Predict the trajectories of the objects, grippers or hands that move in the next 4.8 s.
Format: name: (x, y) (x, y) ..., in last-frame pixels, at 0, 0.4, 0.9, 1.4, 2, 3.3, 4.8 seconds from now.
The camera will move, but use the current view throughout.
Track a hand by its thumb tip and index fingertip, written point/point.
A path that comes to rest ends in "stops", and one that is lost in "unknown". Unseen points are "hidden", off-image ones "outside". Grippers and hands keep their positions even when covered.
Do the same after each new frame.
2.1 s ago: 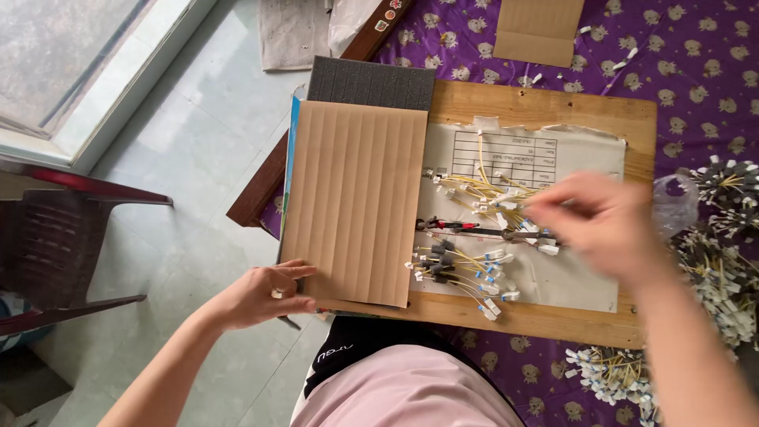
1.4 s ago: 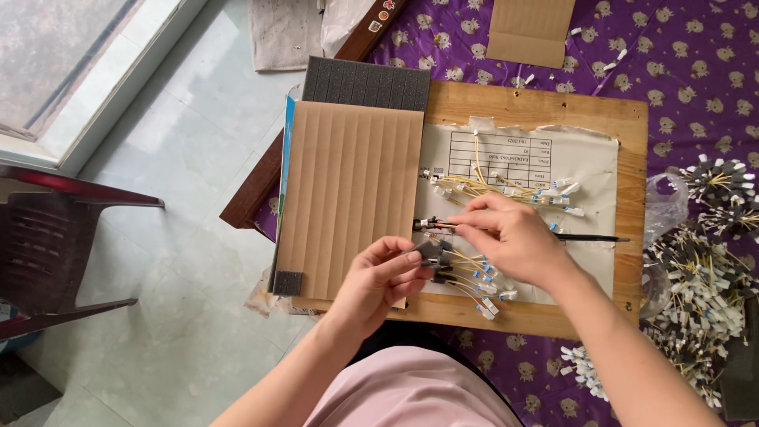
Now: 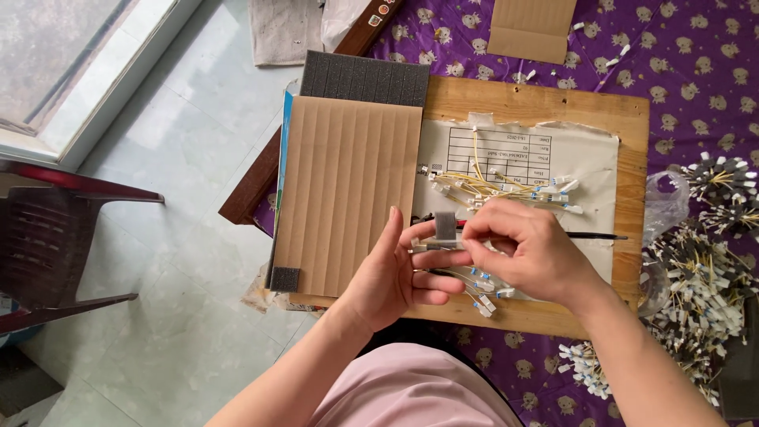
yellow wire with white connectors: (458, 243) (457, 249) (460, 259) (446, 252) hidden hidden hidden
yellow wire with white connectors: (476, 157) (476, 157) (476, 157) (475, 158) (560, 116) (463, 222) (471, 254)
small gray foam piece: (445, 227) (441, 248) (442, 260) (431, 251) hidden hidden hidden
small gray foam piece: (292, 280) (292, 280) (292, 280) (292, 280) (289, 287) (448, 231) (458, 261)
left hand: (394, 209)/(451, 228) (446, 262)/(439, 231) (449, 271)/(438, 212) (407, 253)/(413, 240) (302, 289)/(290, 292) (447, 238)/(439, 239) (457, 268)/(461, 245)
right hand: (465, 243)/(465, 245) (461, 255)/(457, 256) (459, 262)/(460, 268) (468, 157)/(479, 146) (552, 126)/(555, 117) (466, 232)/(453, 223) (474, 258)/(469, 259)

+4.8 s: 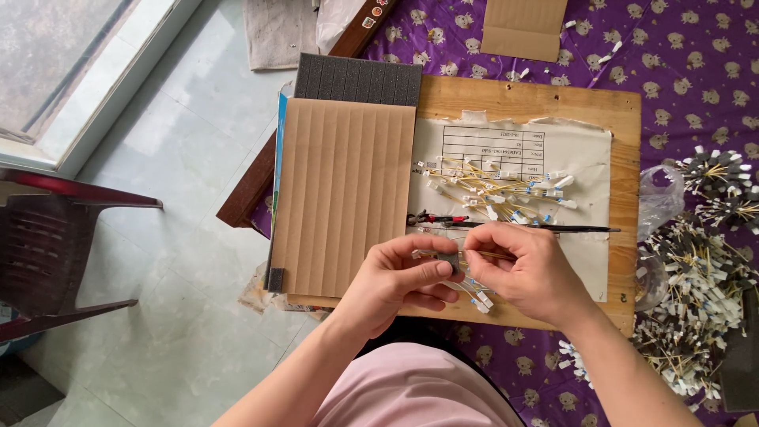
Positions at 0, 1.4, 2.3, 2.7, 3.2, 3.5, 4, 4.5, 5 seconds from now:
brown backing sheet with foam strip: (344, 198) (344, 198) (343, 214) (337, 218) stops
large dark gray foam sheet: (357, 81) (357, 81) (352, 92) (342, 97) stops
yellow wire with white connectors: hidden (500, 191) (462, 222) (451, 227) (456, 221) (459, 223) (462, 223) (463, 247) (461, 261)
small gray foam piece: (275, 280) (275, 280) (253, 338) (326, 270) (437, 237) (441, 230) (443, 224) (449, 233) (446, 256)
left hand: (449, 268)/(454, 245) (355, 255)/(365, 237) (291, 320)/(246, 327) (319, 283)/(314, 265) (434, 247)/(428, 243) (441, 239)/(432, 239) (446, 221)/(436, 232) (396, 204)/(453, 226) (432, 243)/(442, 226)
right hand: (466, 258)/(462, 259) (514, 193)/(511, 193) (470, 226)/(461, 227) (451, 226)/(444, 229) (457, 229)/(447, 222) (458, 228)/(450, 222) (463, 232)/(448, 219) (465, 250)/(464, 250) (463, 264)/(456, 266)

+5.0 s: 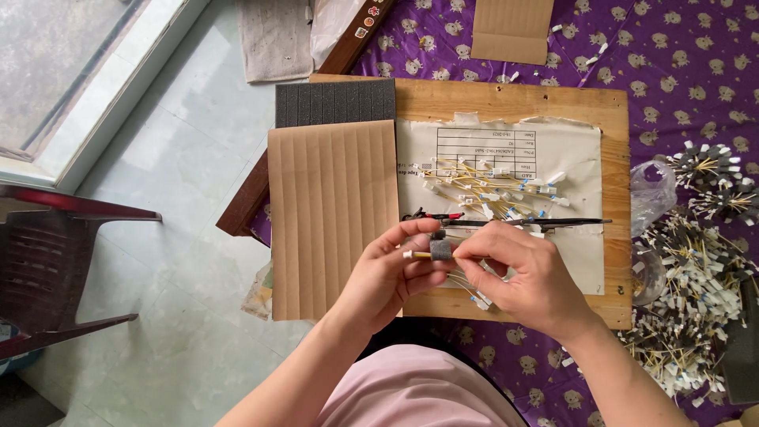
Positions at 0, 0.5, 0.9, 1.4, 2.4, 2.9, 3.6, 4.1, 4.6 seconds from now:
brown backing sheet with foam strip: (334, 219) (334, 219) (334, 219) (341, 225) (224, 271) (333, 247) stops
yellow wire with white connectors: hidden hidden hidden (500, 181) (527, 177) (466, 218) (460, 209) (450, 218) (454, 217)
small gray foam piece: hidden hidden hidden hidden hidden hidden (336, 162) (328, 163) (427, 235)
left hand: (427, 239)/(437, 224) (449, 276)/(449, 240) (360, 184)/(362, 177) (377, 134)/(363, 130) (110, 221)/(137, 207) (331, 163)/(341, 147) (335, 174)/(338, 153) (335, 172)/(323, 153) (420, 242)/(417, 239)
right hand: (457, 258)/(450, 260) (453, 268)/(450, 272) (460, 261)/(454, 254) (509, 188)/(506, 187) (521, 176)/(521, 178) (466, 223)/(462, 222) (458, 208)/(459, 212) (449, 218)/(446, 220) (456, 223)/(454, 218)

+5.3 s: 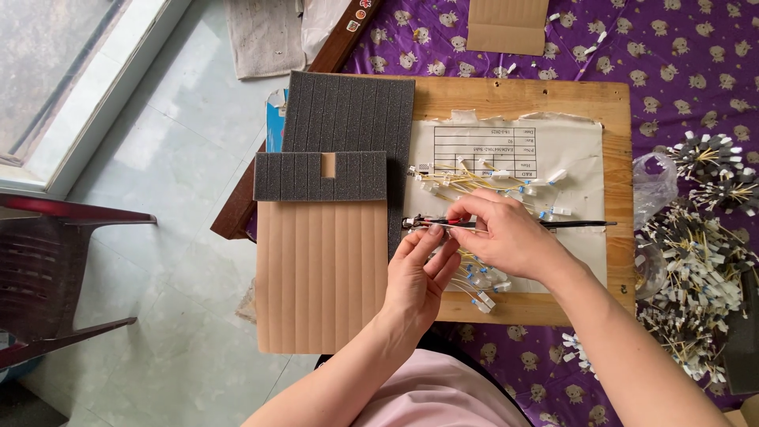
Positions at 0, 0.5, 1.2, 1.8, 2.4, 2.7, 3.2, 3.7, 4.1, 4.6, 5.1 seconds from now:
yellow wire with white connectors: (451, 223) (451, 253) (460, 271) (454, 250) hidden hidden hidden hidden hidden hidden hidden
yellow wire with white connectors: hidden hidden hidden hidden hidden hidden (476, 183) (504, 137) (502, 151) (449, 214) (438, 212)
yellow wire with white connectors: hidden hidden hidden hidden hidden hidden hidden (524, 130) (534, 136) (468, 197) (472, 201)
yellow wire with white connectors: hidden hidden hidden hidden hidden hidden hidden (460, 153) (419, 167) stops
small gray foam piece: (436, 228) (437, 237) (443, 269) (432, 246) hidden hidden hidden hidden hidden hidden hidden
small gray foam piece: (314, 165) (314, 165) (314, 165) (314, 165) (314, 165) (313, 168) (313, 173) (339, 167) (327, 175) (359, 203) (413, 238)
left hand: (438, 228)/(432, 235) (394, 221)/(450, 244) (419, 256)/(427, 223) (436, 261)/(437, 252) (308, 183)/(316, 155) (310, 182)/(303, 163) (326, 184)/(303, 170) (338, 178)/(320, 175) (327, 181)/(310, 159) (349, 205)/(347, 200) (403, 243)/(399, 234)
right hand: (457, 231)/(448, 225) (456, 252)/(456, 258) (458, 275)/(460, 284) (489, 210)/(486, 222) (514, 176)/(502, 176) (515, 175)/(515, 182) (472, 190)/(479, 186) (499, 144)/(491, 141) (497, 158)/(491, 160) (438, 215)/(434, 207) (446, 219)/(440, 215)

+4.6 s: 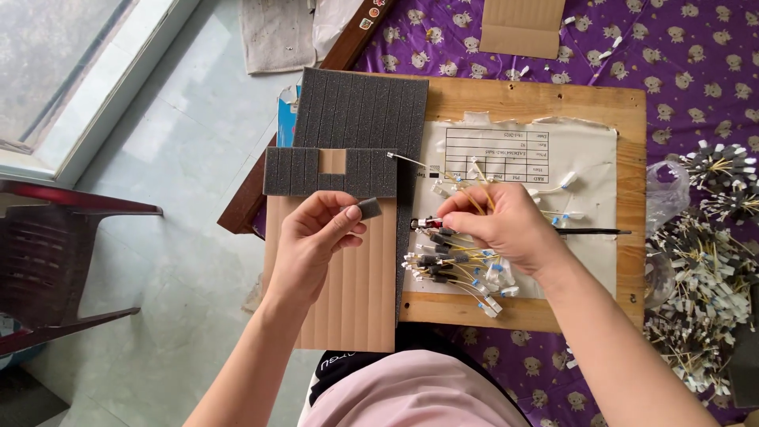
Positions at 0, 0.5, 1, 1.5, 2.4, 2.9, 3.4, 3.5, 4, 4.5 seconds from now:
yellow wire with white connectors: (457, 221) (446, 218) (455, 226) (454, 228) (466, 246) (468, 252) (453, 259) (453, 262) hidden hidden
yellow wire with white connectors: (477, 204) (481, 208) (485, 211) (491, 216) (516, 225) (518, 234) (539, 217) (569, 196) (488, 224) (454, 226)
small gray foam piece: (368, 209) (421, 244) (442, 241) (443, 233) (453, 249) (456, 250) (437, 260) hidden hidden hidden
left hand: (356, 208)/(355, 203) (410, 249)/(406, 239) (441, 250)/(434, 245) (447, 234)/(437, 242) (455, 252)/(460, 226) (431, 236)/(439, 206) (445, 263)/(445, 233) (442, 261)/(442, 246) (307, 179)/(313, 152) (305, 178)/(313, 151)
right hand: (446, 222)/(442, 213) (454, 225)/(448, 221) (456, 236)/(454, 218) (461, 241)/(453, 221) (467, 246)/(471, 241) (471, 257)/(473, 255) (508, 210)/(480, 209) (532, 196)/(507, 182) (475, 225)/(458, 202) (452, 231)/(443, 221)

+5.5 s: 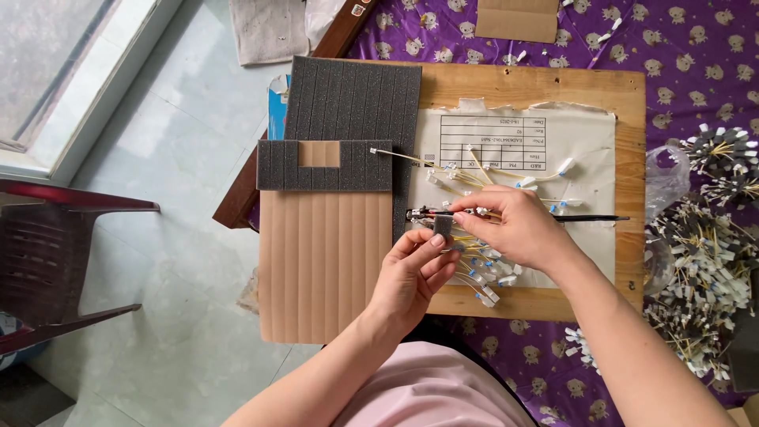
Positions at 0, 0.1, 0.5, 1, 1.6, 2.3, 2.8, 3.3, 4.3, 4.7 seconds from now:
yellow wire with white connectors: (457, 213) (457, 212) (455, 215) (461, 238) (462, 248) (449, 244) hidden hidden hidden hidden
yellow wire with white connectors: hidden hidden hidden hidden hidden (479, 211) (428, 213) (452, 214) (458, 216) (459, 213)
small gray foam piece: (442, 227) (442, 227) (441, 218) (447, 227) (454, 252) (434, 244) hidden hidden hidden hidden
small gray foam piece: (346, 154) (346, 154) (346, 154) (346, 154) (346, 154) (346, 154) (346, 154) (345, 156) (441, 233) (444, 218)
left hand: (441, 239)/(434, 238) (440, 237)/(433, 238) (441, 220)/(429, 227) (399, 202)/(457, 221) (419, 222)/(439, 206) (439, 244)/(438, 228) (414, 208)/(412, 206) (347, 172)/(341, 140) (435, 243)/(396, 184) (440, 227)/(391, 178)
right hand: (462, 216)/(451, 209) (462, 216)/(450, 209) (462, 220)/(449, 211) (468, 238)/(466, 237) (470, 251)/(470, 256) (488, 209)/(473, 197) (437, 218)/(415, 201) (454, 213)/(449, 210) (459, 220)/(449, 210) (461, 220)/(448, 209)

